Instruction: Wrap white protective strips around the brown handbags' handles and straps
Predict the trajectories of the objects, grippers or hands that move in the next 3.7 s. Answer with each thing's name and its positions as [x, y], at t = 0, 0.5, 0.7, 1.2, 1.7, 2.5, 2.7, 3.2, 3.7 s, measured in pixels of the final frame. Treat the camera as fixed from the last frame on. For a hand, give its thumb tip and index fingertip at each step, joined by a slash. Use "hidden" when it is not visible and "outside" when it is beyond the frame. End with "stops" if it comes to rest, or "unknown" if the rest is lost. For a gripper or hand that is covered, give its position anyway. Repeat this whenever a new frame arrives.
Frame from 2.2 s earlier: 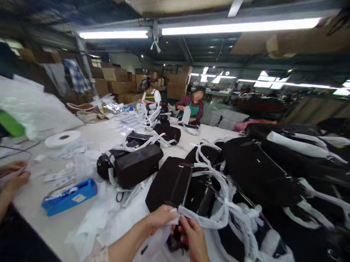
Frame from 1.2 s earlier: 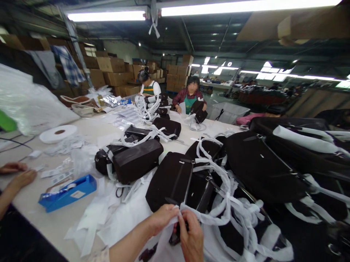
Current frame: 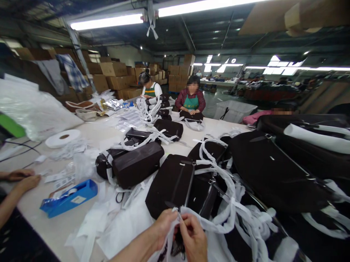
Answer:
white protective strip: [171, 234] [175, 239] [173, 239] [174, 241] [173, 244] [173, 244] [176, 243] [174, 244] [174, 246]
right hand: [182, 221]/[182, 231] [184, 224]/[181, 241] [178, 227]/[179, 242] [180, 227]/[181, 237] [180, 226]/[184, 240] [183, 226]/[181, 230] [185, 222]/[184, 228] [183, 224]/[186, 229] [185, 222]/[182, 225]

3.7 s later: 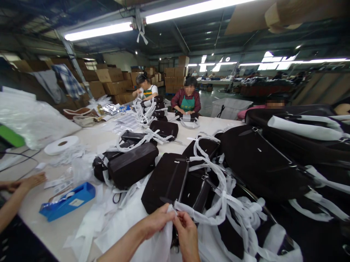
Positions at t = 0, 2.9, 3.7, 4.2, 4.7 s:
white protective strip: [164, 236] hidden [161, 249] [163, 244] [168, 244]
dark brown handbag with wrapped handles: [166, 183] hidden [169, 186] [165, 184] [161, 188]
right hand: [174, 214]/[173, 217] outside unknown

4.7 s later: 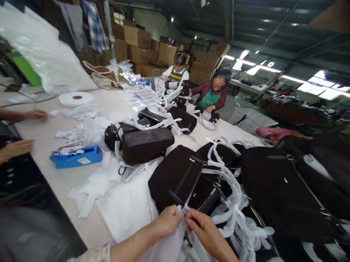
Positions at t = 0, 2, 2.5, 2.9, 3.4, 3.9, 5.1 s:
white protective strip: [174, 237] hidden hidden [170, 237] [172, 239] [174, 239] [174, 227]

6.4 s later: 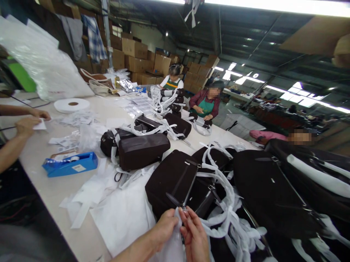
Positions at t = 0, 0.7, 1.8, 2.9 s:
white protective strip: [175, 240] [174, 242] [174, 243] [170, 246]
left hand: [182, 220]/[184, 218] [183, 218]/[185, 218] [181, 212]/[180, 219] [185, 213]/[181, 218]
right hand: [188, 217]/[188, 210] [189, 219]/[187, 211] [197, 237]/[193, 224] outside

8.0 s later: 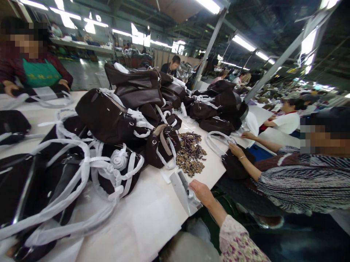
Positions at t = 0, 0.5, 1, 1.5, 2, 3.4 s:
grey tape dispenser: [185, 192] [186, 192] [185, 191] [188, 184] [194, 183] [192, 185]
right hand: [192, 185]/[190, 189] [193, 182]/[190, 186] [196, 186]/[191, 187] [197, 195]/[191, 194] [202, 187]/[197, 188] [201, 193]/[193, 195]

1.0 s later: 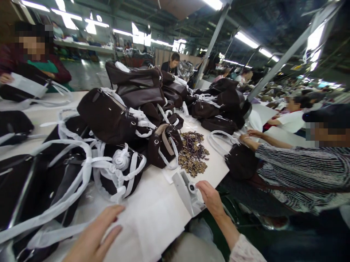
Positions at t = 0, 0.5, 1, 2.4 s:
grey tape dispenser: [188, 193] [191, 186] [198, 185] [196, 186]
right hand: [200, 188]/[195, 189] [201, 197]/[194, 196] [206, 189]/[200, 190] [204, 195]/[197, 197]

